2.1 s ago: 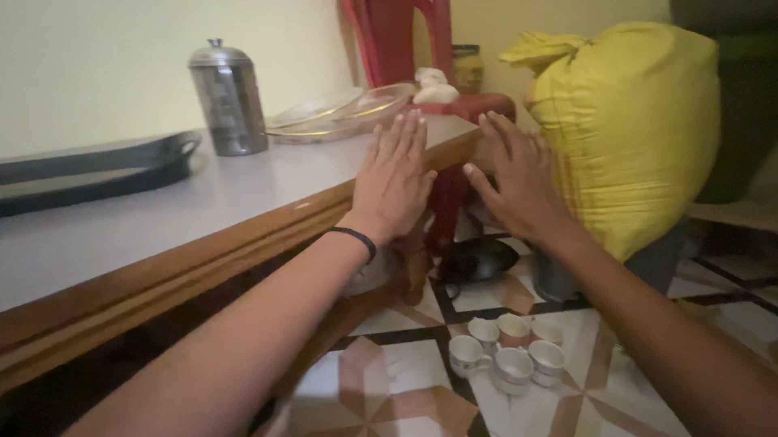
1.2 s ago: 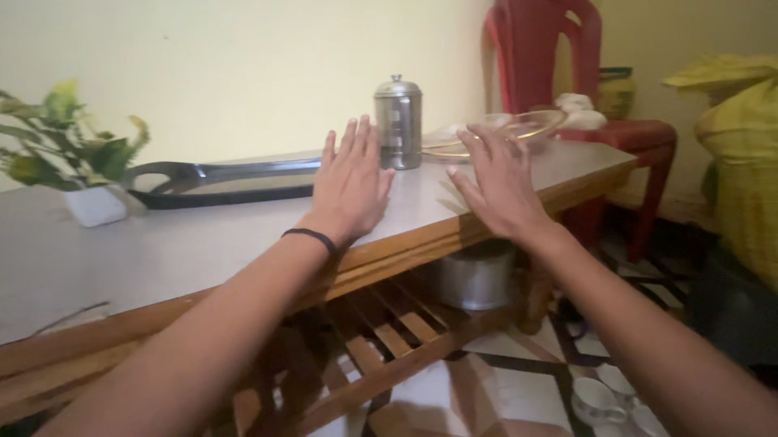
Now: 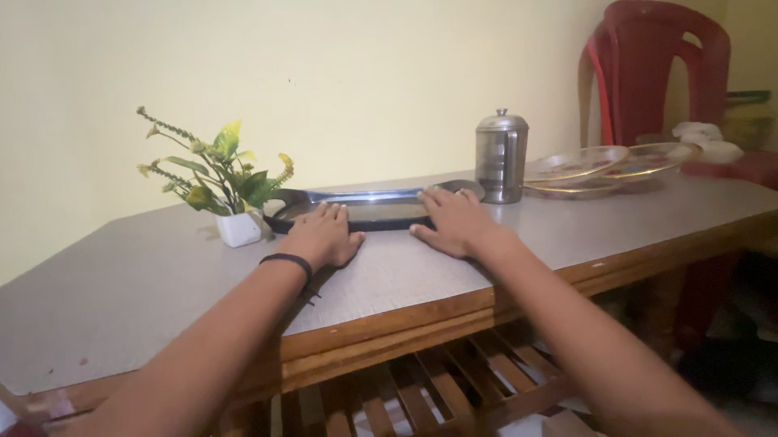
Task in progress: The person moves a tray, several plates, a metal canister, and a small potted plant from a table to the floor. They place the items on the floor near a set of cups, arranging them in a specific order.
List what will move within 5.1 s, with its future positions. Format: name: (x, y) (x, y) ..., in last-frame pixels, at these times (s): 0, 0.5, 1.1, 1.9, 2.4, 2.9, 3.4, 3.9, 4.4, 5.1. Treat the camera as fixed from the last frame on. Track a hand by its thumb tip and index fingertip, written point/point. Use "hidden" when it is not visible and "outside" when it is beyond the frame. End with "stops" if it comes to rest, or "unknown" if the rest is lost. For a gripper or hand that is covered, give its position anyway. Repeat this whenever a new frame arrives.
black serving tray with handles: (372, 209) (376, 210) (376, 211) (382, 210) (385, 210) (391, 210) (400, 193) (438, 169) (513, 157) (679, 163)
left hand: (363, 233)/(341, 205) (350, 233)/(347, 225) (355, 235)/(348, 220) (360, 231)/(351, 214) (359, 235)/(350, 213) (352, 226)/(352, 214) (352, 211)/(362, 194) (385, 192)/(385, 169) (460, 160)/(413, 135) (580, 174)/(529, 140)
right hand: (413, 228)/(423, 190) (431, 231)/(432, 219) (439, 231)/(439, 224) (458, 190)/(473, 182) (475, 199)/(520, 190) (497, 200)/(517, 194) (509, 195)/(535, 183) (571, 166)/(614, 156) (666, 152)/(695, 141) outside

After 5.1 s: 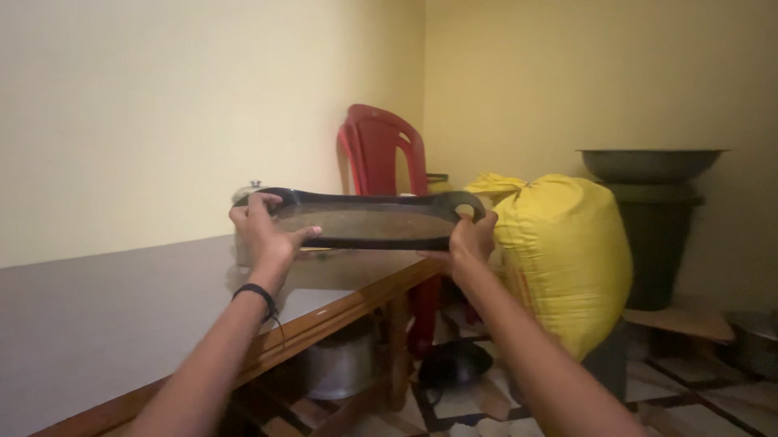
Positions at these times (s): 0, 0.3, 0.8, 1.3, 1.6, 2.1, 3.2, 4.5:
black serving tray with handles: (363, 222) (405, 228) (478, 247) (554, 265) (610, 287) (686, 333) outside outside
left hand: (318, 230)/(276, 204) (362, 236)/(324, 210) (438, 257)/(403, 226) (501, 269)/(471, 238) (540, 287)/(514, 258) (579, 320)/(566, 291) (577, 434)/(545, 405) outside
right hand: (464, 214)/(474, 209) (509, 227)/(521, 218) (590, 264)/(612, 244) (679, 295)/(707, 274) (757, 319)/(772, 299) outside outside outside

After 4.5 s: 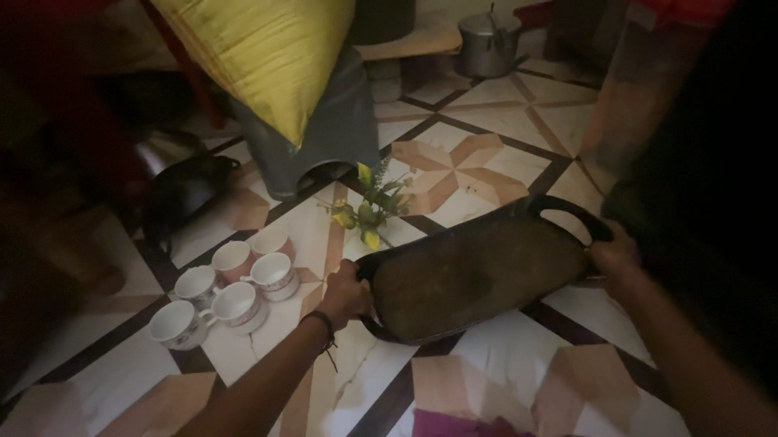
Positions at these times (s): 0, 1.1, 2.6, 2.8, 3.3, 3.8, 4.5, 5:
left hand: (368, 279)/(359, 270) (391, 300)/(376, 267) (391, 303)/(383, 261) (393, 306)/(385, 266) (376, 266)/(359, 223) (364, 233)/(358, 201) (355, 256)/(361, 237) (365, 278)/(383, 249)
right hand: (590, 248)/(597, 216) (581, 261)/(581, 256) (427, 262)/(423, 241) (420, 264)/(417, 244) (424, 245)/(426, 220) (405, 216)/(399, 190) (398, 245)/(409, 242) (403, 261)/(402, 261)

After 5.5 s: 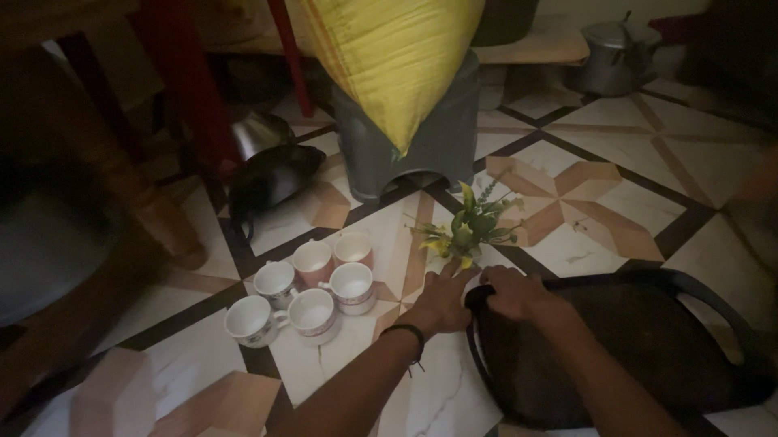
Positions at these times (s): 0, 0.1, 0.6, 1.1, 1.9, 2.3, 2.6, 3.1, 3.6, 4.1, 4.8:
left hand: (468, 315)/(477, 268) (469, 315)/(471, 264) (466, 311)/(468, 267) (452, 279)/(452, 219) (376, 205)/(368, 114) (267, 159)/(239, 27) (145, 130)/outside outside outside outside outside
right hand: (490, 300)/(486, 281) (491, 297)/(486, 273) (512, 277)/(499, 257) (506, 240)/(505, 201) (440, 160)/(453, 94) (351, 116)/(363, 30) (244, 82)/outside outside outside outside outside

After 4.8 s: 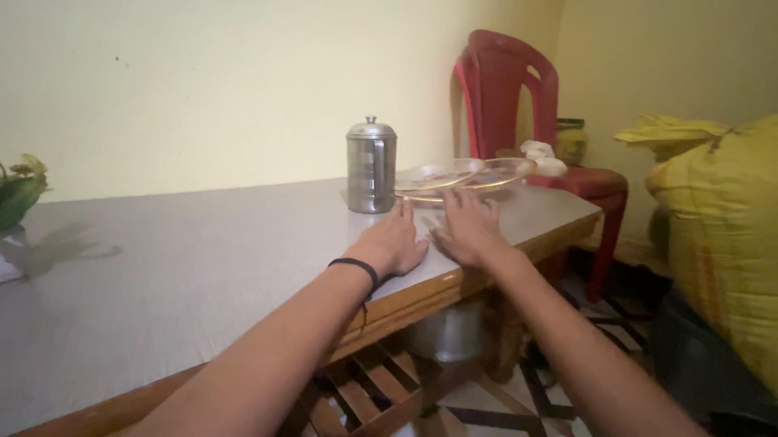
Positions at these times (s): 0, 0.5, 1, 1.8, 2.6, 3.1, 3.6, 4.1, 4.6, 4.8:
clear floral plate with gold rim: (439, 174) (439, 174) (439, 174) (439, 174) (449, 179) (451, 179) (458, 165) (456, 151) (464, 164) (462, 170)
left hand: (426, 241)/(402, 199) (414, 239)/(409, 187) (422, 233)/(420, 184) (432, 229)/(427, 191) (422, 226)/(423, 197) (417, 205)/(423, 193) (421, 201)/(430, 184) (413, 172)/(391, 151) (426, 179)/(422, 180) (431, 181)/(426, 193)
right hand: (433, 231)/(443, 188) (427, 236)/(427, 189) (434, 228)/(443, 184) (434, 226)/(436, 192) (440, 210)/(437, 193) (444, 205)/(440, 189) (452, 199)/(444, 175) (458, 186)/(454, 174) (464, 190)/(458, 161) (468, 189)/(465, 172)

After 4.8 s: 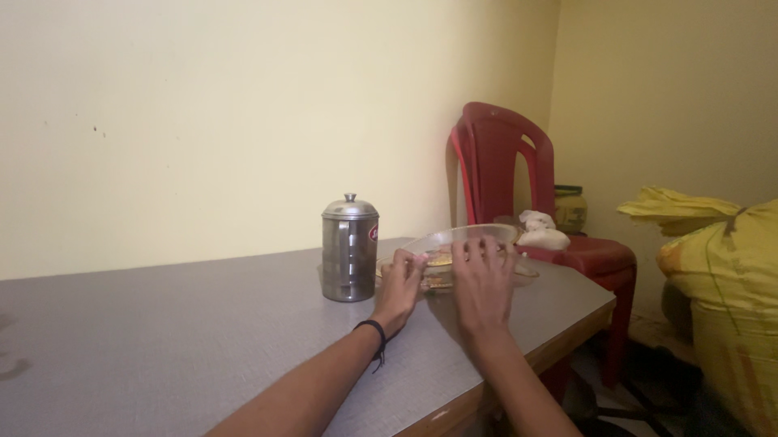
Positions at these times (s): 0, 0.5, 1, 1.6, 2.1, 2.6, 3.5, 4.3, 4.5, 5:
clear floral plate with gold rim: (458, 245) (457, 245) (465, 253) (503, 265) (577, 286) (712, 344) outside outside outside outside
left hand: (423, 256)/(419, 268) (436, 262)/(411, 260) (438, 276)/(419, 264) (448, 274)/(414, 246) (519, 295)/(509, 285) (633, 355)/(615, 326) outside outside outside outside
right hand: (466, 267)/(462, 247) (465, 263)/(483, 222) (492, 267)/(559, 245) (549, 283)/(586, 264) (645, 314)/(676, 287) outside outside outside outside outside

